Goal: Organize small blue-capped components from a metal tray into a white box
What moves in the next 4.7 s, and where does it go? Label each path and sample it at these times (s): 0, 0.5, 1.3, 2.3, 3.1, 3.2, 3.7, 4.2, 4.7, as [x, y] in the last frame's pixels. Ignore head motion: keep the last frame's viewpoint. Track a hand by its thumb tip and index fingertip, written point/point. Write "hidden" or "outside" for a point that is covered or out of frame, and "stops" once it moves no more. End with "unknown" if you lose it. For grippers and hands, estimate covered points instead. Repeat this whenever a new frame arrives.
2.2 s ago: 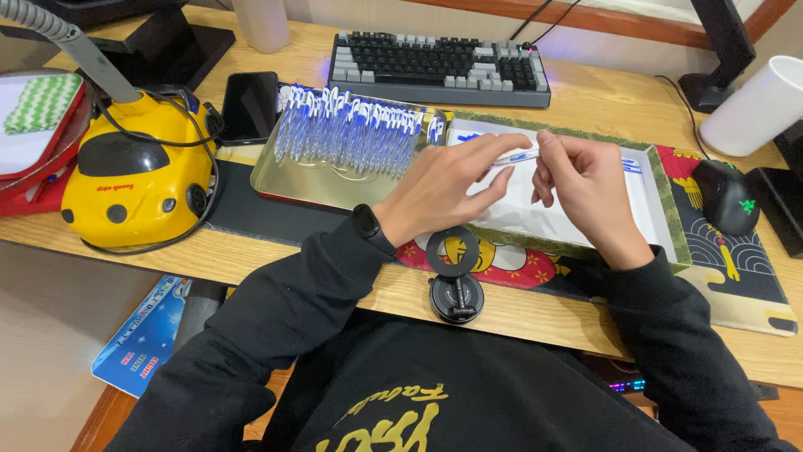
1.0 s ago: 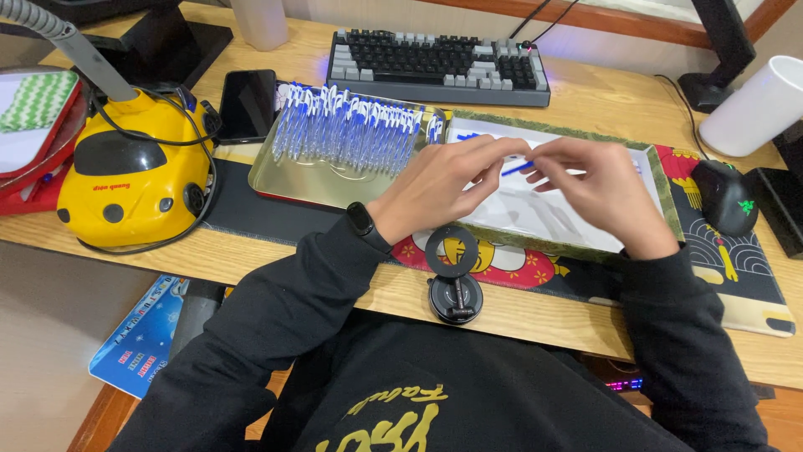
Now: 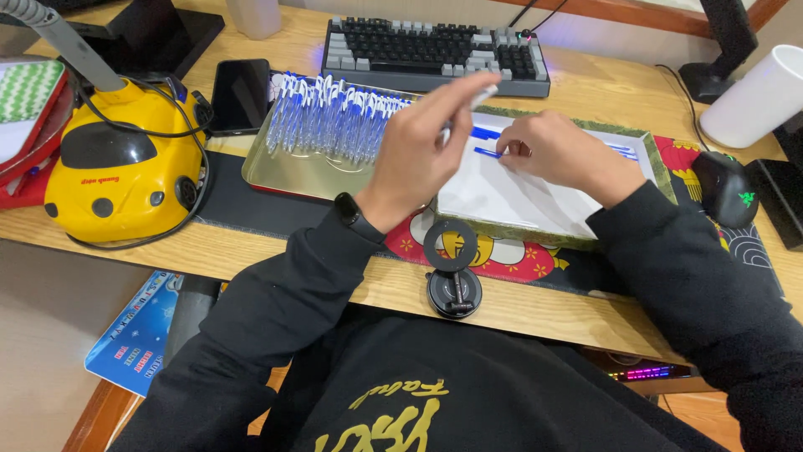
clear pen with white clip: [474, 102] [476, 102] [486, 151] hidden hidden hidden hidden [500, 163] [493, 173]
blue pen cap: [487, 152] [474, 124] [495, 124] stops
blue ink refill: hidden hidden [501, 154] [553, 145] [582, 152] [579, 150] [612, 149] stops
left hand: [470, 109]/[494, 77] [463, 112]/[489, 85] [480, 153]/[500, 145] [455, 154]/[511, 140] [460, 152]/[507, 142] [458, 152]/[507, 142] [460, 156]/[508, 144] [486, 164]/[500, 156] [487, 156]/[492, 167]
right hand: [507, 161]/[501, 158] [488, 128]/[491, 134] [505, 164]/[497, 149] [589, 139]/[582, 141] [586, 173]/[585, 174] [590, 170]/[586, 169] [581, 169]/[577, 169] [523, 165]/[510, 156] [505, 191]/[492, 175]

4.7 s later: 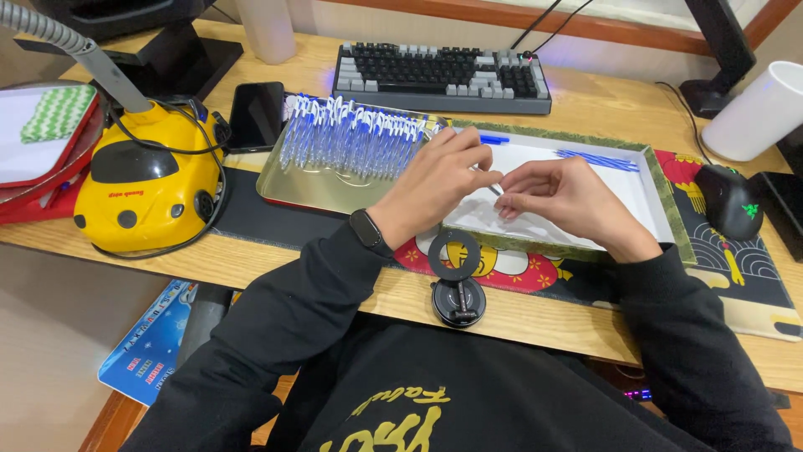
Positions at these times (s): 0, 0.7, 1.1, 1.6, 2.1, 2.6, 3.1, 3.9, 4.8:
clear pen with white clip: [493, 187] [517, 198] [519, 206] [519, 216] [513, 232] stops
left hand: [487, 171]/[492, 181] [521, 206]/[518, 208] [535, 214]/[531, 221] [525, 208]/[501, 223] [526, 214]/[475, 220] [521, 212]/[474, 214] [514, 204]/[500, 231] [513, 205]/[496, 231] [515, 211]/[486, 242]
right hand: [505, 204]/[492, 190] [627, 246]/[623, 255] [636, 243]/[624, 261] [627, 244]/[621, 247] [630, 234]/[627, 243] [621, 255]/[638, 271] [615, 250]/[637, 250] [604, 255]/[640, 275] [607, 259]/[635, 278]

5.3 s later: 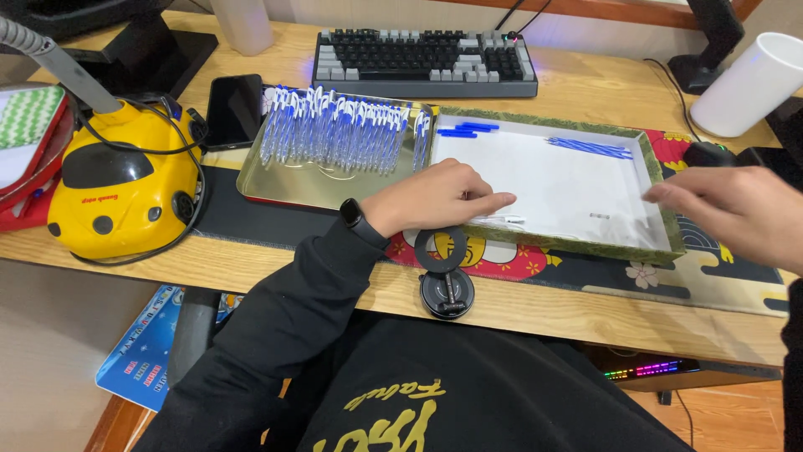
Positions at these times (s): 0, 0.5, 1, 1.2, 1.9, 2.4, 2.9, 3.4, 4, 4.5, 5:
clear pen with white clip: hidden hidden hidden hidden hidden [360, 90] [482, 133] [474, 135] [469, 117] [466, 122] [460, 127]
blue pen cap: hidden hidden hidden hidden hidden [365, 76] [505, 123] [497, 116] [487, 103] [483, 108] [473, 119]
left hand: [513, 201]/[455, 207] [509, 200]/[458, 209] [503, 191]/[481, 210] [480, 154]/[474, 171] [342, 123]/[332, 121] [356, 123]/[349, 116] [468, 145]/[490, 126] [461, 153]/[484, 119] [453, 135]/[477, 102] [448, 143]/[471, 107] [435, 164]/[461, 122]
right hand: [660, 190]/[645, 200] [620, 228]/[628, 253] [564, 194]/[574, 214] [520, 176]/[530, 191] [467, 208]/[469, 227] [468, 206]/[463, 223] [479, 177]/[461, 180] [470, 169]/[458, 177] [466, 152]/[462, 170] [457, 161]/[453, 177] [440, 179]/[459, 199]

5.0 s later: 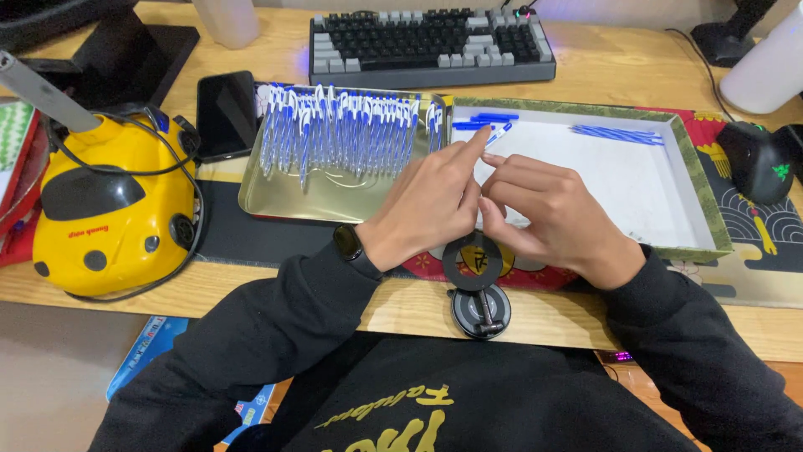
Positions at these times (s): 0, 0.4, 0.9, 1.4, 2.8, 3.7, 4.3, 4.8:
clear pen with white clip: [492, 136] [501, 145] [505, 164] [519, 145] hidden hidden [495, 152] [499, 151]
blue pen cap: [507, 127] [520, 132] [521, 161] [537, 136] [491, 121] [475, 122] stops
left hand: [465, 180]/[492, 130] [472, 170]/[504, 130] [498, 170]/[526, 147] [476, 162]/[520, 130] [478, 158]/[506, 124] [480, 157]/[507, 127] [479, 158]/[511, 131] [478, 161]/[516, 132]
right hand: [475, 201]/[496, 221] [526, 141]/[521, 195] [524, 141]/[533, 196] [549, 120]/[540, 159] [493, 155]/[519, 150] [494, 143]/[484, 123] [473, 166]/[476, 162] [483, 166]/[526, 181]

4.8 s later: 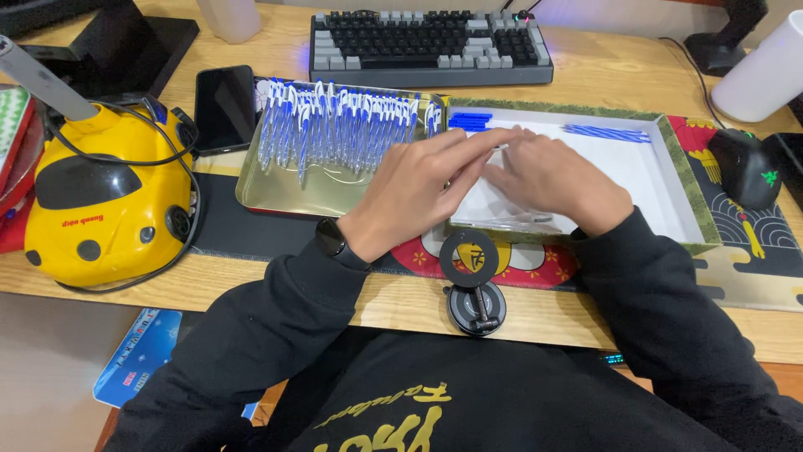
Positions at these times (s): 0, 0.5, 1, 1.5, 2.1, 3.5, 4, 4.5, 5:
clear pen with white clip: [499, 148] [498, 150] [495, 149] [493, 156] [499, 165] [461, 146] [466, 154] [461, 148] hidden
blue ink refill: hidden hidden hidden hidden hidden [483, 149] [526, 148] [553, 150] [526, 210]
left hand: [479, 157]/[517, 129] [478, 160]/[508, 132] [478, 156]/[512, 131] [479, 162]/[509, 141] [483, 171]/[513, 153] [453, 140]/[473, 143] [448, 162]/[502, 146] [449, 159]/[493, 144] [459, 162]/[496, 141]
right hand: [482, 165]/[524, 181] [472, 175]/[505, 191] [462, 171]/[478, 170] [463, 170]/[481, 165] [472, 177]/[479, 129] [485, 166]/[469, 169] [528, 161]/[524, 182] [584, 160]/[568, 173] [527, 213]/[520, 215]

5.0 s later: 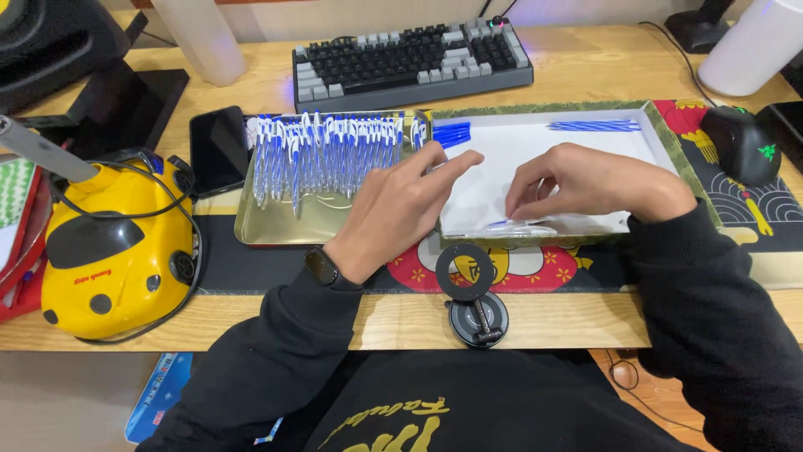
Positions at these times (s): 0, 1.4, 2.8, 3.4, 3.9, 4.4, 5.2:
clear pen with white clip: hidden hidden [469, 187] [481, 200] [497, 169] [514, 193] [530, 189]
blue ink refill: [504, 222] [615, 184] [584, 128] stops
left hand: [440, 179]/[472, 156] [444, 177]/[476, 153] [465, 190]/[472, 180] [471, 187]/[474, 191] [474, 190]/[493, 152] [503, 207]/[506, 195] [515, 204]/[524, 194]
right hand: [515, 219]/[509, 222] [647, 191]/[648, 195] [502, 188]/[485, 159] [491, 210]/[480, 196] [616, 187]/[599, 181] [647, 216]/[630, 225] [637, 225]/[625, 240]

